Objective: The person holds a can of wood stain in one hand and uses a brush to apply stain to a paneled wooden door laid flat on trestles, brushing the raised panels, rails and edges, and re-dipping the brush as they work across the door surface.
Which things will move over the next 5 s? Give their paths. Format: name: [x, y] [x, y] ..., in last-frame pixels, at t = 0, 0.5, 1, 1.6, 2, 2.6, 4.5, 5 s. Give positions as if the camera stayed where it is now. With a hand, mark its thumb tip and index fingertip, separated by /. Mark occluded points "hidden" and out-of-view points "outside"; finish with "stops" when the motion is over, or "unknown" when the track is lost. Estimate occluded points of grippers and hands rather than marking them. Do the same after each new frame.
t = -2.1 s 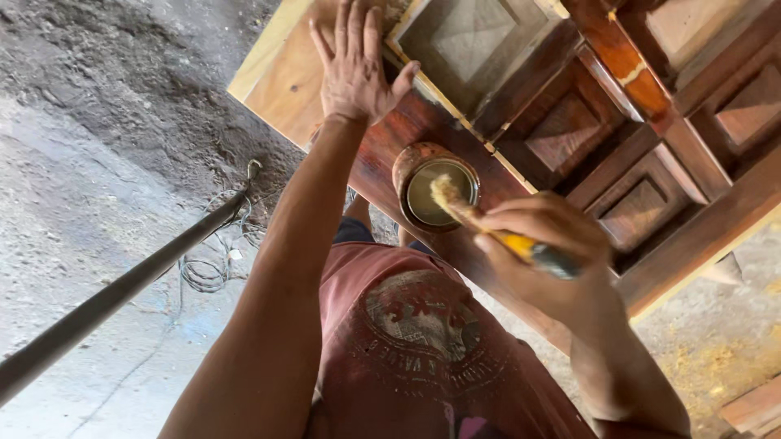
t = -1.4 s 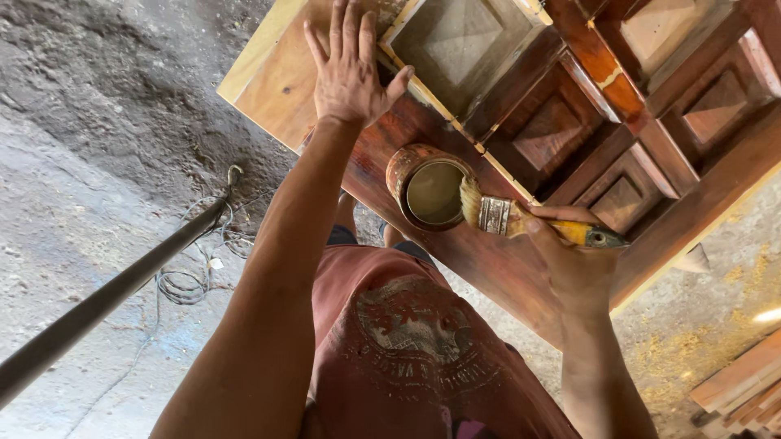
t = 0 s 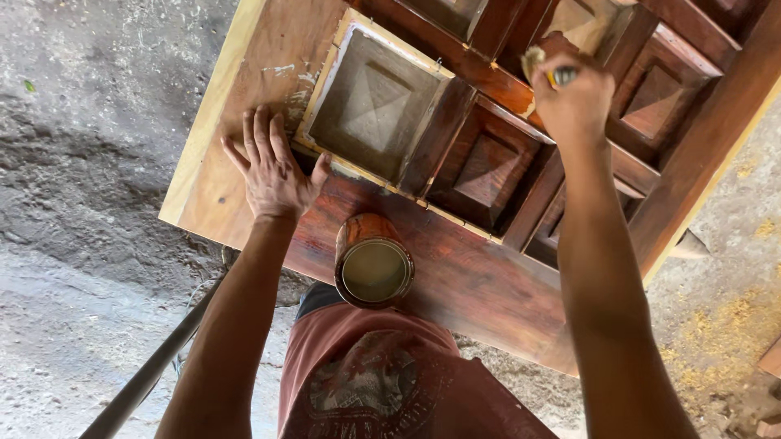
paintbrush with yellow handle: [549, 71] [516, 9] [616, 1] [627, 42] [595, 30] [574, 44] hidden [629, 11]
right hand: [548, 60]/[555, 61] outside outside [603, 40]/[617, 37] [588, 63]/[602, 43] [571, 44]/[577, 28] unknown

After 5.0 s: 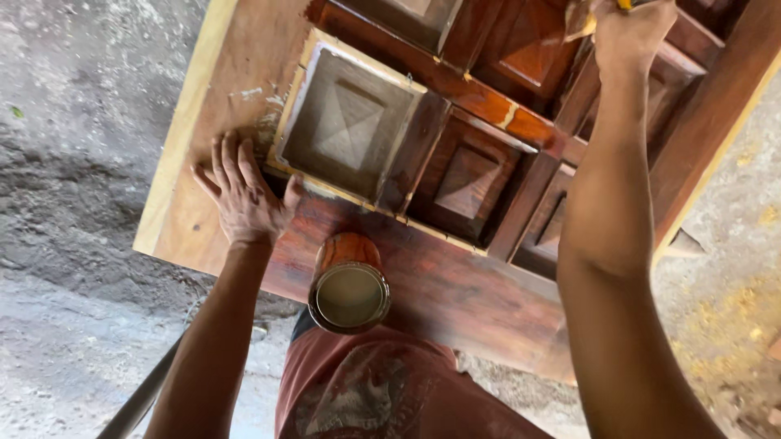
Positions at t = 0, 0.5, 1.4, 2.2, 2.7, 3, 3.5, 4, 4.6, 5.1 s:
paintbrush with yellow handle: [600, 13] [558, 61] [621, 12] [572, 5] outside [503, 39] [568, 27] [552, 295] [521, 417] [518, 402]
left hand: [302, 176]/[244, 138] [302, 176]/[244, 138] [302, 175]/[245, 135] [302, 175]/[241, 135] [300, 175]/[241, 137] [296, 172]/[239, 135] [300, 171]/[241, 132] [267, 173]/[238, 133] [362, 316]/[322, 238] [367, 297]/[328, 230]
right hand: outside [570, 29]/[574, 26] [587, 36]/[597, 25] unknown

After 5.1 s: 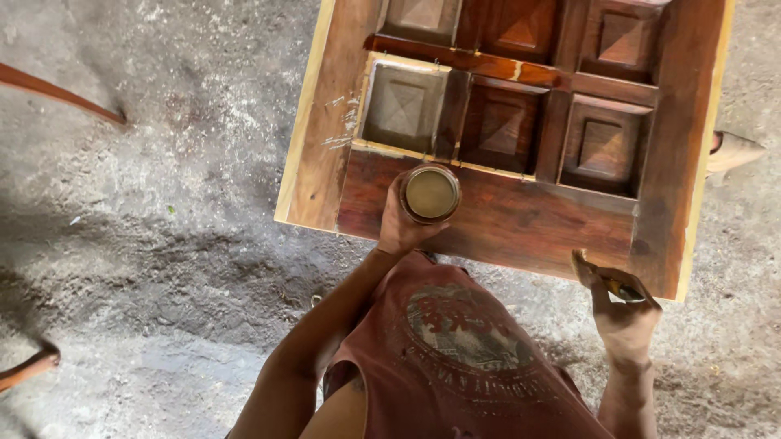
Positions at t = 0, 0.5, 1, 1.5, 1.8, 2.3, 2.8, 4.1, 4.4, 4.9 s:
orange can of wood stain: [428, 195] [371, 202] [294, 184] [241, 161] [242, 162] [180, 120] [59, 61] outside outside outside
paintbrush with yellow handle: [605, 278] [649, 278] [422, 204] [481, 248] [447, 222] [373, 189] [303, 185] outside outside outside
left hand: [446, 223]/[406, 172] [395, 226]/[343, 184] [318, 213]/[262, 164] [273, 192]/[223, 142] [270, 192]/[219, 145] [213, 156]/[165, 105] [117, 102]/[52, 47] [195, 17]/outside [176, 7]/outside outside
right hand: [594, 273]/[597, 271] [637, 267]/[637, 267] [432, 201]/[432, 199] [474, 240]/[479, 238] [444, 225]/[449, 218] [370, 187]/[371, 183] [300, 182]/[304, 182] outside outside outside

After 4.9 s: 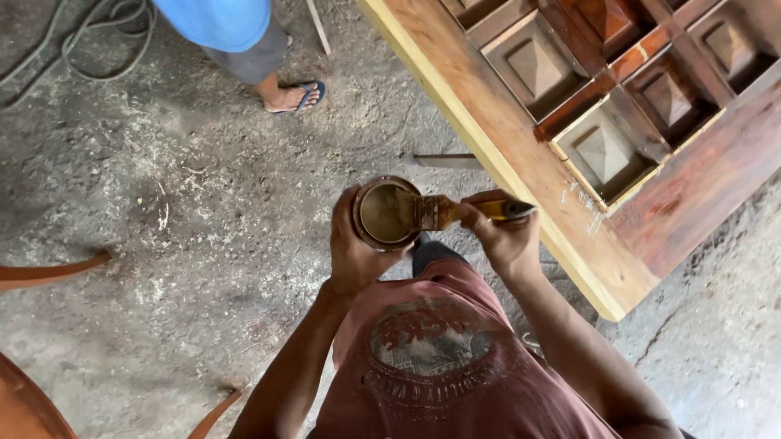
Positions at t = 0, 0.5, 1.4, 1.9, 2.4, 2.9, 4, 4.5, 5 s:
orange can of wood stain: [387, 213] [417, 89] [344, 10] [327, 23] [341, 33] [347, 16] [387, 36] [410, 52] [433, 63]
paintbrush with yellow handle: [469, 212] [554, 112] outside outside [532, 139] [443, 21] [499, 136] [512, 158] [551, 208]
left hand: [412, 236]/[353, 190] [437, 130]/[392, 56] [373, 55]/outside [358, 61]/outside [363, 72]/[318, 1] [354, 61]/outside [387, 79]/[387, 6] [407, 91]/[408, 21] [426, 105]/[433, 29]
right hand: [462, 212]/[464, 208] [577, 105]/[575, 107] outside outside/[525, 2] [543, 139]/[539, 135] [439, 36]/[450, 27] [517, 152]/[515, 150] [531, 181]/[531, 176] [561, 217]/[563, 216]

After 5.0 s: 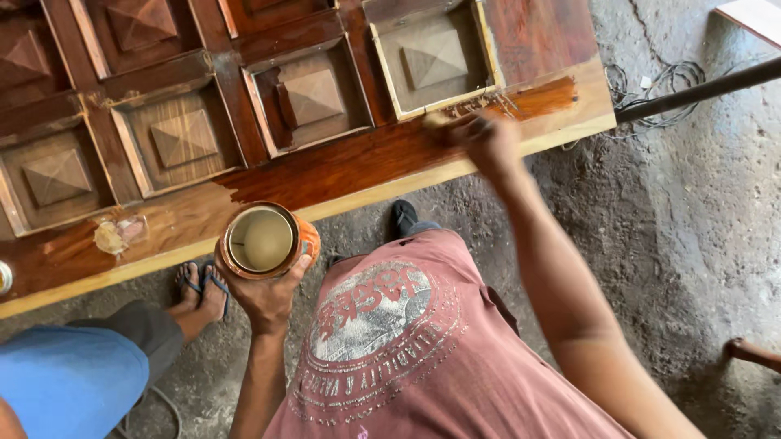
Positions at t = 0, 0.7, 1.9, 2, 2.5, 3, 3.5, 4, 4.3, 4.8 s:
orange can of wood stain: [266, 241] [275, 231] [262, 243] [259, 248] [238, 283] [223, 319] [211, 318] [204, 302] [219, 275] [245, 206]
paintbrush with yellow handle: [459, 128] [533, 104] [401, 179] [482, 143] [365, 187] [379, 171] [180, 289] [202, 304] [263, 241] [352, 158]
left hand: [307, 258]/[229, 234] [315, 245]/[238, 225] [301, 258]/[225, 236] [299, 263]/[222, 243] [281, 291]/[204, 282] [267, 318]/[185, 327] [254, 312]/[162, 332] [250, 297]/[152, 313] [261, 278]/[167, 281] [289, 217]/[197, 204]
right hand: [473, 123]/[473, 120] [558, 90]/[559, 92] [428, 176]/[424, 172] [485, 150]/[481, 147] [376, 190]/[380, 188] [383, 170]/[382, 172] [175, 301]/[162, 293] [200, 311]/[188, 306] [250, 248]/[260, 235] [353, 151]/[356, 146]

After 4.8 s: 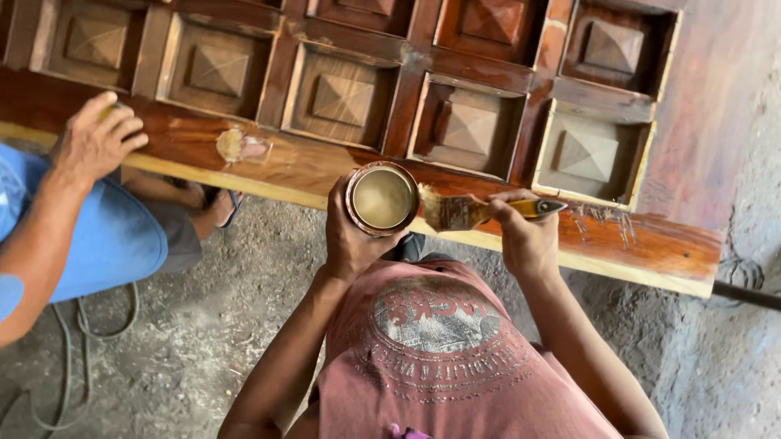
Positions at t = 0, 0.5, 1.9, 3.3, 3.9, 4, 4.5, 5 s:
orange can of wood stain: [381, 199] [428, 169] [363, 181] [299, 182] [257, 212] [252, 215] [259, 221] [248, 221]
paintbrush with yellow handle: [492, 211] [542, 207] [523, 107] [392, 107] [380, 111] [353, 114] [299, 96] [281, 117]
left hand: [405, 226]/[348, 177] [447, 208]/[432, 147] [386, 207]/[340, 153] [332, 203]/[264, 161] [292, 226]/[219, 198] [288, 227]/[215, 201] [294, 234]/[221, 208] [285, 234]/[208, 210]
right hand: [498, 206]/[500, 202] [567, 212]/[563, 207] [494, 113]/[497, 120] [376, 117]/[382, 114] [356, 126]/[361, 117] [345, 120]/[353, 121] [296, 114]/[302, 116] [283, 115]/[295, 115]

